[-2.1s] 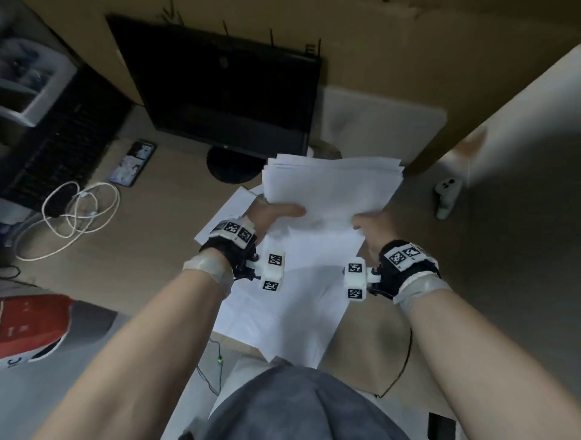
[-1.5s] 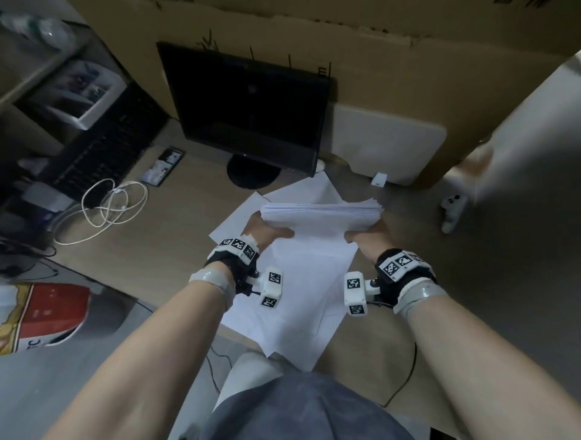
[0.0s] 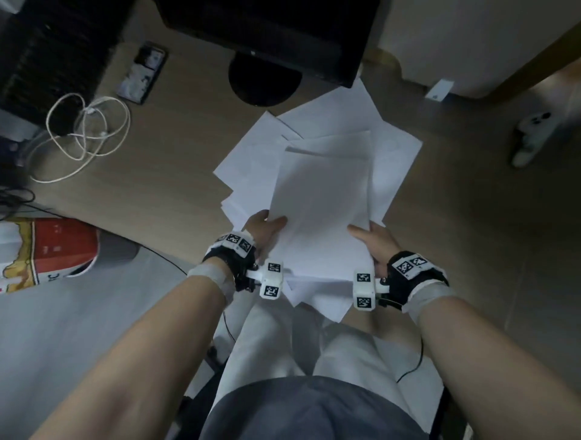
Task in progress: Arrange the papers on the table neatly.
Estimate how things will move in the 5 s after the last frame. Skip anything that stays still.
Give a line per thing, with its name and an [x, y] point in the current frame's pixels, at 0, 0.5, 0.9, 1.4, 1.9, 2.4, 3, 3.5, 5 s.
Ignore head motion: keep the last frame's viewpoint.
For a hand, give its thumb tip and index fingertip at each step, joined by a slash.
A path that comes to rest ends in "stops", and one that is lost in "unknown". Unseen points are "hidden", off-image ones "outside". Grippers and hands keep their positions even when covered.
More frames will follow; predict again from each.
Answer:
left hand: [289, 218]/[282, 222] [286, 239]/[274, 218] [284, 210]/[277, 209] [245, 172]/[232, 170] [253, 187]/[235, 179] [269, 152]/[262, 143] [294, 164]/[286, 155] [271, 160]/[270, 169] [259, 221]/[256, 212]
right hand: [344, 229]/[349, 228] [332, 221]/[346, 237] [366, 215]/[367, 218] [311, 181]/[321, 170] [301, 187]/[320, 168] [339, 196]/[345, 191] [359, 217]/[372, 236] [335, 177]/[338, 191] [307, 224]/[315, 214]

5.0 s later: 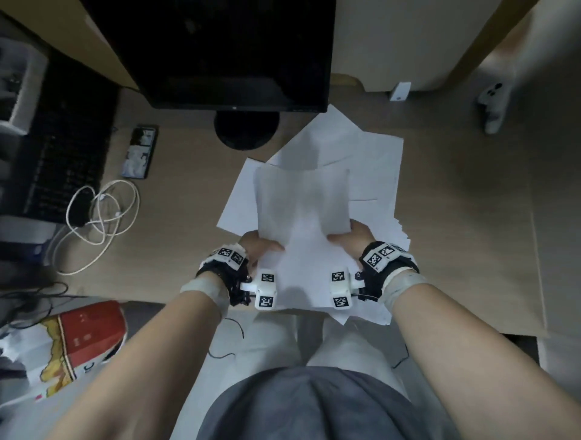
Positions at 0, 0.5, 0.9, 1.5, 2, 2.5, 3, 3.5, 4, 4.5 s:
left hand: [284, 248]/[278, 241] [269, 236]/[266, 244] [262, 228]/[260, 236] [252, 199]/[258, 209] [310, 206]/[293, 209] [267, 217]/[266, 214] [297, 231]/[293, 218] [283, 228]/[284, 220] [295, 232]/[291, 223] [311, 242]/[309, 235]
right hand: [328, 238]/[331, 228] [294, 189]/[283, 177] [280, 194]/[300, 172] [297, 161]/[309, 146] [366, 193]/[379, 219] [301, 255]/[312, 250] [331, 276]/[330, 285] [318, 269]/[324, 283] [334, 266]/[353, 271] [372, 246]/[377, 256]

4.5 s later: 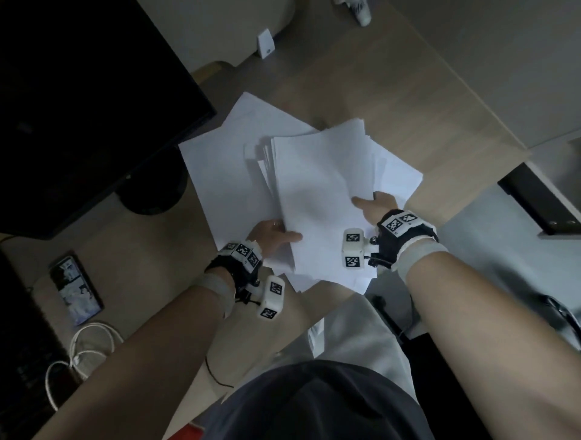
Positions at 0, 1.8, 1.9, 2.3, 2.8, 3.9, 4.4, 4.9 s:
right hand: [351, 199]/[361, 203] [334, 167]/[332, 142] [326, 162]/[326, 136] [324, 87]/[331, 103] [323, 89]/[328, 93] [319, 176]/[327, 172] [329, 213]/[331, 206] [292, 199]/[298, 185]

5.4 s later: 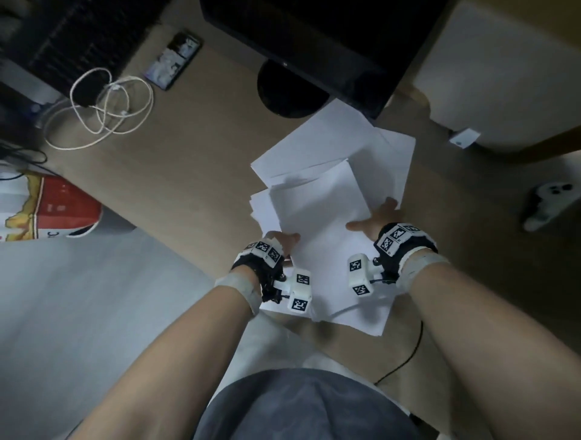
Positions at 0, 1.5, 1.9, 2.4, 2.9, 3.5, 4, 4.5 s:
left hand: [302, 236]/[296, 243] [287, 232]/[278, 235] [272, 232]/[259, 233] [273, 232]/[270, 233] [259, 217]/[268, 237] [272, 220]/[273, 226] [286, 223]/[273, 228] [284, 231]/[277, 218]
right hand: [349, 227]/[391, 201] [341, 220]/[371, 216] [362, 207]/[364, 226] [387, 196]/[383, 210] [341, 192]/[335, 201] [329, 213]/[362, 198] [316, 217]/[347, 205] [346, 220]/[349, 209]

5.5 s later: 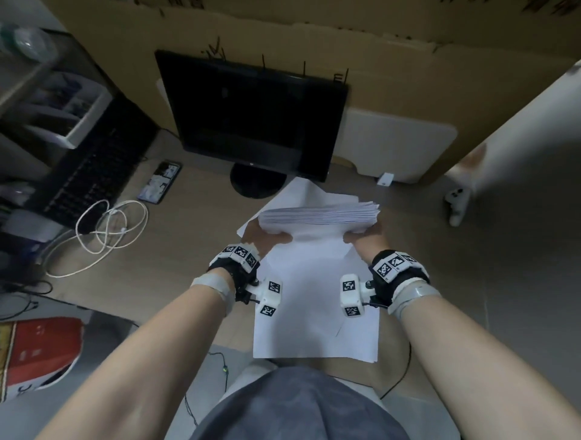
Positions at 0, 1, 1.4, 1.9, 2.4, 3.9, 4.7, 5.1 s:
left hand: [293, 239]/[279, 228] [279, 221]/[268, 222] [274, 218]/[262, 211] [286, 222]/[272, 224] [307, 236]/[298, 237] [294, 241]/[281, 237] [299, 223]/[300, 216] [287, 245]/[286, 233]
right hand: [346, 237]/[353, 228] [303, 229]/[322, 249] [297, 229]/[309, 244] [313, 235]/[322, 239] [340, 235]/[349, 230] [372, 230]/[377, 231] [361, 233]/[362, 228] [349, 255]/[353, 245]

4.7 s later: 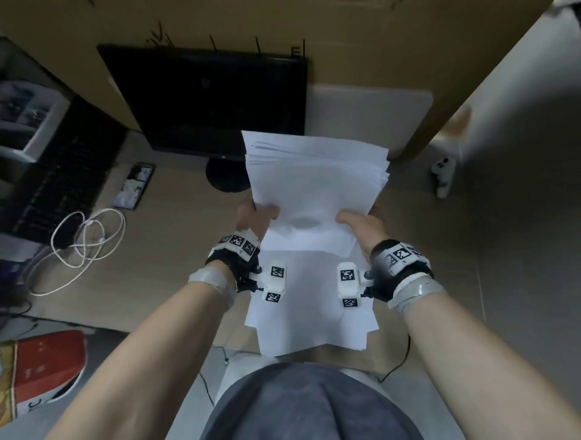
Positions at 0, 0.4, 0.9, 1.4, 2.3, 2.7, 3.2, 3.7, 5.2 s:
left hand: [272, 216]/[271, 208] [262, 239]/[258, 228] [264, 245]/[260, 239] [292, 261]/[278, 260] [293, 262]/[284, 260] [305, 240]/[292, 241] [326, 231]/[312, 232] [329, 232]/[318, 239] [322, 252]/[301, 260]
right hand: [336, 219]/[338, 213] [327, 243]/[332, 231] [312, 247]/[318, 243] [324, 256]/[328, 254] [326, 263]/[333, 258] [339, 253]/[346, 250] [350, 243]/[375, 250] [362, 241]/[371, 242] [341, 250]/[369, 245]

